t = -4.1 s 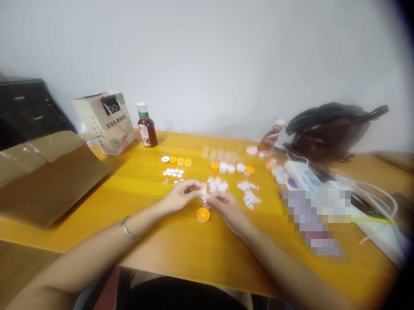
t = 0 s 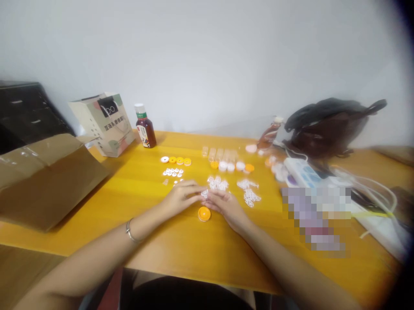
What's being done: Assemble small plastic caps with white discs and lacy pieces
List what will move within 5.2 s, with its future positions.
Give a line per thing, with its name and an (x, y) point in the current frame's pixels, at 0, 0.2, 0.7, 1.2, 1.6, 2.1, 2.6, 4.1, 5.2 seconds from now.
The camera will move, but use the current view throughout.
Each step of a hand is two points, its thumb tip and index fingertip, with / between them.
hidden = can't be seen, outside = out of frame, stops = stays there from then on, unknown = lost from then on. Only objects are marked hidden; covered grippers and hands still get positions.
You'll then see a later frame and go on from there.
orange cap: (204, 214) (204, 214) (204, 214) (204, 214) (205, 208) (205, 207) (206, 207) (207, 200) (204, 199)
clear plastic cover: (206, 152) (206, 152) (206, 152) (206, 152) (206, 152) (206, 152) (206, 152) (205, 152) (200, 186)
left hand: (202, 198)/(208, 189) (203, 198)/(208, 189) (204, 195)/(205, 191) (203, 191)/(203, 190) (202, 195)/(202, 192) (206, 203)/(204, 202) (205, 204)/(206, 206) (206, 154)/(210, 146) (199, 190)/(194, 181)
right hand: (208, 194)/(206, 193) (207, 195)/(205, 193) (206, 196)/(205, 195) (206, 197)/(206, 194) (203, 217)/(205, 206) (203, 213)/(206, 203) (201, 213)/(206, 204) (204, 206)/(205, 195) (201, 204)/(200, 197)

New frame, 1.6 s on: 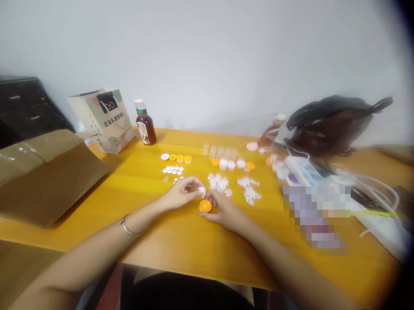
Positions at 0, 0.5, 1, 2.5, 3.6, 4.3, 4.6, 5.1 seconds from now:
orange cap: (205, 206) (206, 204) (206, 204) (207, 197) stops
white lacy plastic piece: (202, 191) (205, 199) (206, 200) (206, 192) (203, 191) stops
clear plastic cover: (206, 149) (206, 149) (206, 149) (206, 149) (200, 184) (204, 189) stops
left hand: (202, 192)/(202, 189) (207, 200)/(205, 200) (205, 202)/(206, 203) (207, 151)/(211, 143) (199, 187)/(195, 178) (203, 195)/(202, 187) (202, 192)/(205, 184) (202, 193)/(204, 182)
right hand: (203, 214)/(206, 203) (203, 210)/(206, 200) (201, 211)/(206, 201) (205, 203)/(206, 193) (201, 202)/(200, 195) (201, 203)/(201, 198) (203, 202)/(202, 202) (204, 198)/(203, 199)

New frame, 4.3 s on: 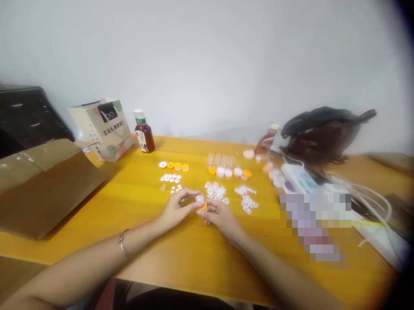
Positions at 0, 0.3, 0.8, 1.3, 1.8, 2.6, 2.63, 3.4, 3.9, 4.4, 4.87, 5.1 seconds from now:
left hand: (200, 205)/(199, 196) (198, 201)/(201, 192) (198, 202)/(200, 191) (195, 202)/(200, 191) (194, 195)/(200, 186) (195, 203)/(203, 192) (195, 203)/(204, 192) (195, 202)/(201, 192) (196, 202)/(197, 189) (194, 197)/(201, 190) (192, 195)/(198, 184) (193, 195)/(198, 185)

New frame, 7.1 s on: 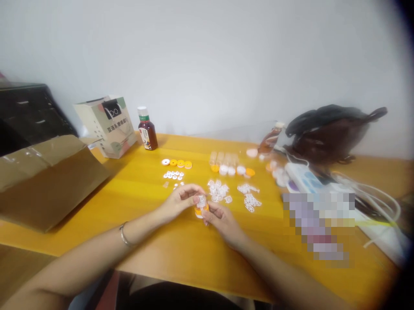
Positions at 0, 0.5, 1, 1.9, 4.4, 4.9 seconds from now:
orange cap: (201, 210) (203, 209) (207, 205) (210, 204) hidden hidden
left hand: (199, 199)/(205, 194) (201, 210)/(212, 201) (206, 207)/(208, 211) (209, 207)/(210, 211) (214, 256)/(223, 220) (213, 256)/(222, 221)
right hand: (202, 212)/(200, 214) (211, 204)/(201, 214) (211, 205)/(199, 208) (213, 204)/(198, 202) unknown

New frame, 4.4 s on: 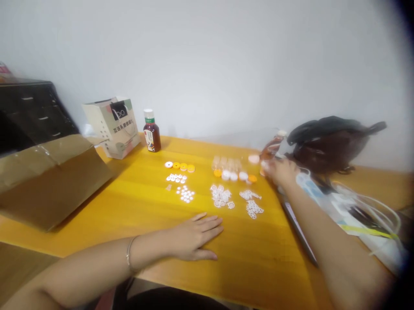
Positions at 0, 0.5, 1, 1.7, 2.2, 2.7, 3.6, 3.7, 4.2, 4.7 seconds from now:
small white disc: hidden hidden hidden (169, 178) (207, 214) (206, 214) (206, 214) (206, 214) hidden hidden
large white disc with center hole: (169, 164) (169, 164) (169, 164) (169, 164) (169, 164) (169, 164) (170, 163) (169, 162) (208, 210) (206, 215)
left hand: (217, 263)/(226, 226) (216, 262)/(226, 226) (205, 214)/(208, 214) (169, 177)/(168, 178) (207, 213)/(206, 214) (205, 207)/(203, 204) (172, 166)/(169, 164) (174, 164)/(170, 162) (209, 218)/(211, 208) (206, 221)/(208, 210)

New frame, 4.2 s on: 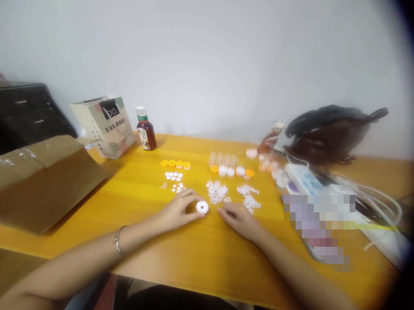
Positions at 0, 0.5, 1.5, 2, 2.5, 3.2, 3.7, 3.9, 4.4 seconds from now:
tiny pin: hidden hidden hidden (165, 183) (195, 205) (200, 207) (203, 207) (204, 205) hidden
left hand: (203, 215)/(205, 204) (201, 218)/(204, 207) (165, 182)/(165, 183) (164, 184)/(164, 184) (194, 205)/(193, 205) (199, 210)/(199, 208) stops
right hand: (220, 209)/(229, 220) (218, 208)/(228, 219) (207, 206)/(219, 215) (207, 206)/(219, 216) (204, 211)/(203, 214) (201, 210)/(201, 212) (202, 209)/(202, 212) (205, 206)/(205, 209) (203, 216)/(202, 205)

